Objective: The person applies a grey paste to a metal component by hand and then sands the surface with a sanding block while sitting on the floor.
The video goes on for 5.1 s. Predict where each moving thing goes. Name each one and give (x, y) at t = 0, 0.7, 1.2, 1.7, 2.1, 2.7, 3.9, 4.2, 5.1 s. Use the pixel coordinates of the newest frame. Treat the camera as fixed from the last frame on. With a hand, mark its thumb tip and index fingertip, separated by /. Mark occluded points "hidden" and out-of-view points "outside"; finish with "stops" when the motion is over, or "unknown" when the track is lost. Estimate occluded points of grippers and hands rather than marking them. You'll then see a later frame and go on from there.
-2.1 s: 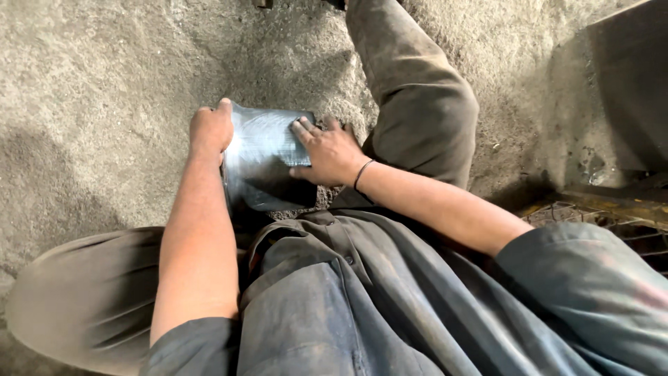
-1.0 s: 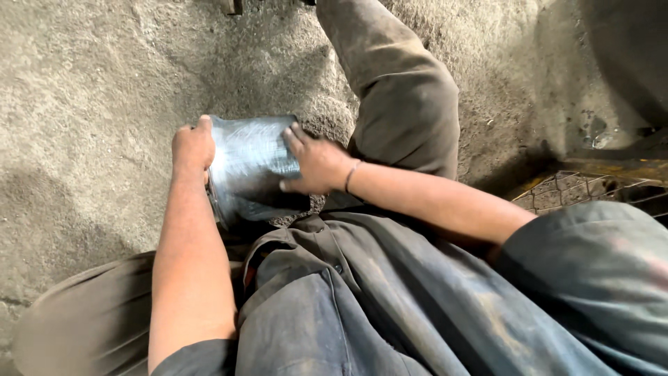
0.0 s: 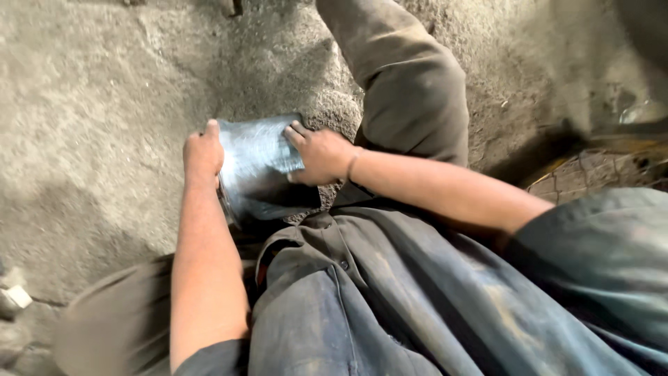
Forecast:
grey curved metal component: (264, 169) (259, 164) (267, 161) (276, 132) (264, 135) (279, 133) (270, 133) (267, 134) (261, 132)
small dark sanding block: (306, 127) (295, 85) (296, 86) (308, 67) (310, 66) (310, 66) (297, 87) (289, 99) (285, 96)
left hand: (213, 120)/(211, 135) (330, 146)/(299, 115) (330, 161)/(332, 147) (307, 124)/(273, 93) (323, 130)/(310, 99) (231, 105)/(203, 101) (213, 120)/(205, 111) (198, 117)/(193, 104) (207, 118)/(222, 117)
right hand: (294, 183)/(291, 129) (306, 88)/(299, 85) (308, 83)/(302, 79) (323, 60)/(316, 57) (322, 57)/(315, 54) (327, 59)/(320, 57) (305, 71)/(311, 82) (295, 108)/(293, 101) (288, 107)/(291, 78)

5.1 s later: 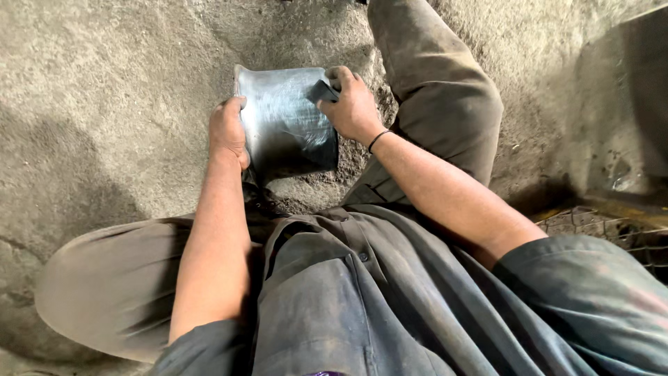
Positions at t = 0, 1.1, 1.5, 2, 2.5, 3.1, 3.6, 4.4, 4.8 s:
small dark sanding block: (322, 93) (339, 97) (336, 88) (335, 107) (329, 85) (332, 103) (330, 104) (322, 108) (319, 116)
left hand: (240, 94)/(251, 97) (238, 88)/(235, 98) (240, 87)/(235, 99) (241, 87)/(235, 98) (242, 88)/(237, 101) (243, 90)/(236, 102) (245, 91)/(235, 102) (240, 96)/(240, 108) (239, 98)/(240, 109)
right hand: (322, 104)/(332, 77) (332, 110)/(334, 96) (327, 97)/(332, 92) (321, 107)/(333, 98) (322, 96)/(333, 87) (319, 109)/(329, 96) (322, 100)/(340, 87) (312, 102)/(354, 82) (309, 114)/(351, 87)

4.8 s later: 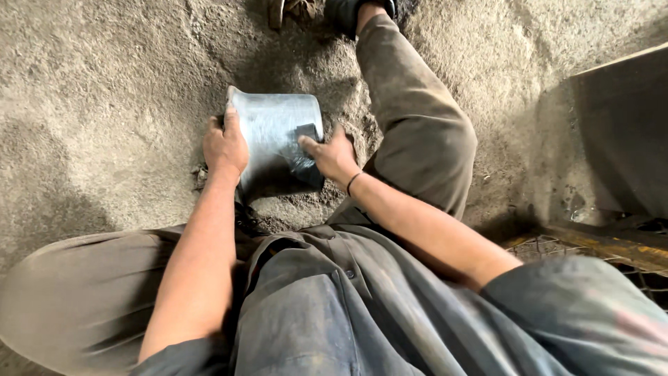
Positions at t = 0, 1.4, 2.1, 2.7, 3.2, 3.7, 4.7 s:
small dark sanding block: (307, 134) (293, 107) (303, 84) (286, 113) (265, 123) (252, 113) (266, 124)
right hand: (298, 130)/(339, 111) (285, 114)/(285, 94) (300, 89)/(299, 70) (282, 128)/(279, 117) (262, 134)/(253, 126) (264, 133)/(256, 128) (279, 181)/(262, 136)

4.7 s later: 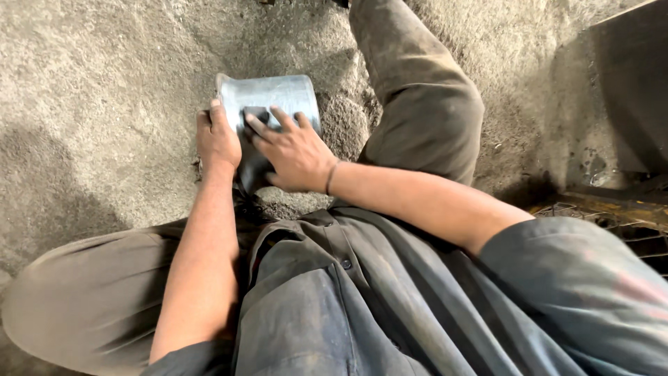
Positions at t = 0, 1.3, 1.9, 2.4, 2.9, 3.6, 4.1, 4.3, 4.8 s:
small dark sanding block: (256, 116) (256, 111) (245, 94) (246, 107) (246, 120) (251, 112) (244, 113) (250, 121) (253, 142)
right hand: (276, 173)/(254, 129) (264, 168)/(241, 109) (258, 154)/(238, 96) (261, 162)/(238, 105) (262, 174)/(239, 112) (260, 159)/(242, 108) (257, 166)/(240, 115) (272, 187)/(251, 134) (282, 196)/(251, 156)

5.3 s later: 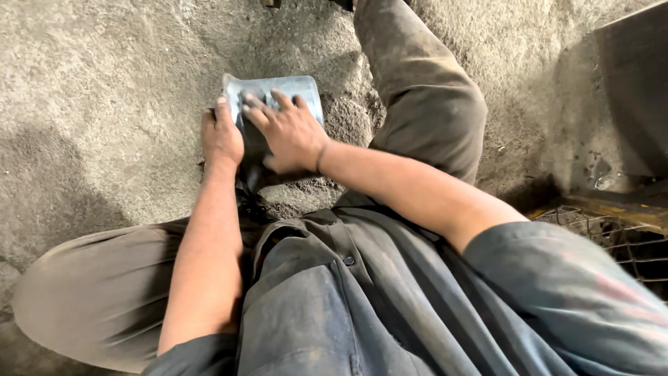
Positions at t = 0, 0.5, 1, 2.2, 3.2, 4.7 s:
grey curved metal component: (274, 127) (272, 127) (270, 121) (277, 123) (301, 126) (289, 93)
small dark sanding block: (255, 103) (270, 118) (284, 107) (307, 95) (313, 97) (312, 79)
left hand: (220, 98)/(224, 108) (218, 97)/(225, 104) (222, 100)/(226, 110) (262, 116)/(225, 107) (295, 120)/(291, 102) (266, 83)/(234, 84)
right hand: (276, 166)/(253, 111) (287, 174)/(266, 124) (290, 167)/(277, 108) (298, 150)/(302, 93) (323, 137)/(314, 91) (312, 100)/(306, 81)

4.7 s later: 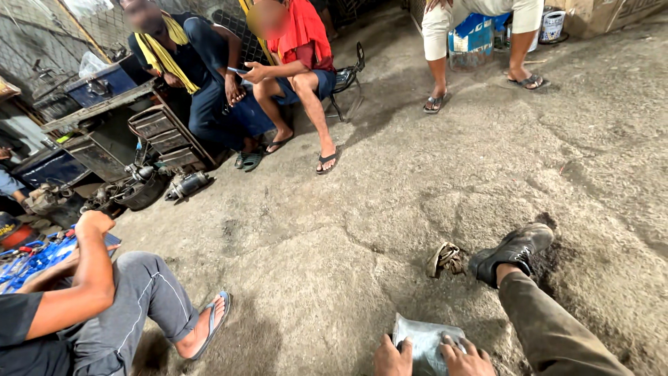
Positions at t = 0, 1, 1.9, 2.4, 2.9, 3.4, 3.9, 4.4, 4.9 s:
grey curved metal component: (428, 350) (419, 369) stops
small dark sanding block: (449, 342) (441, 346) (445, 344) (447, 342) (442, 337) (429, 353) (432, 339) (432, 348) (430, 345)
left hand: (410, 337)/(384, 333) (396, 348)/(369, 343) (381, 346)/(379, 350) stops
right hand: (448, 361)/(443, 342) (437, 367)/(446, 334) (434, 348)/(455, 333) (436, 346)/(456, 332) (429, 345)/(441, 330) (417, 358)/(432, 340) (422, 347)/(439, 335) (419, 350)/(435, 340) (418, 350)/(430, 347)

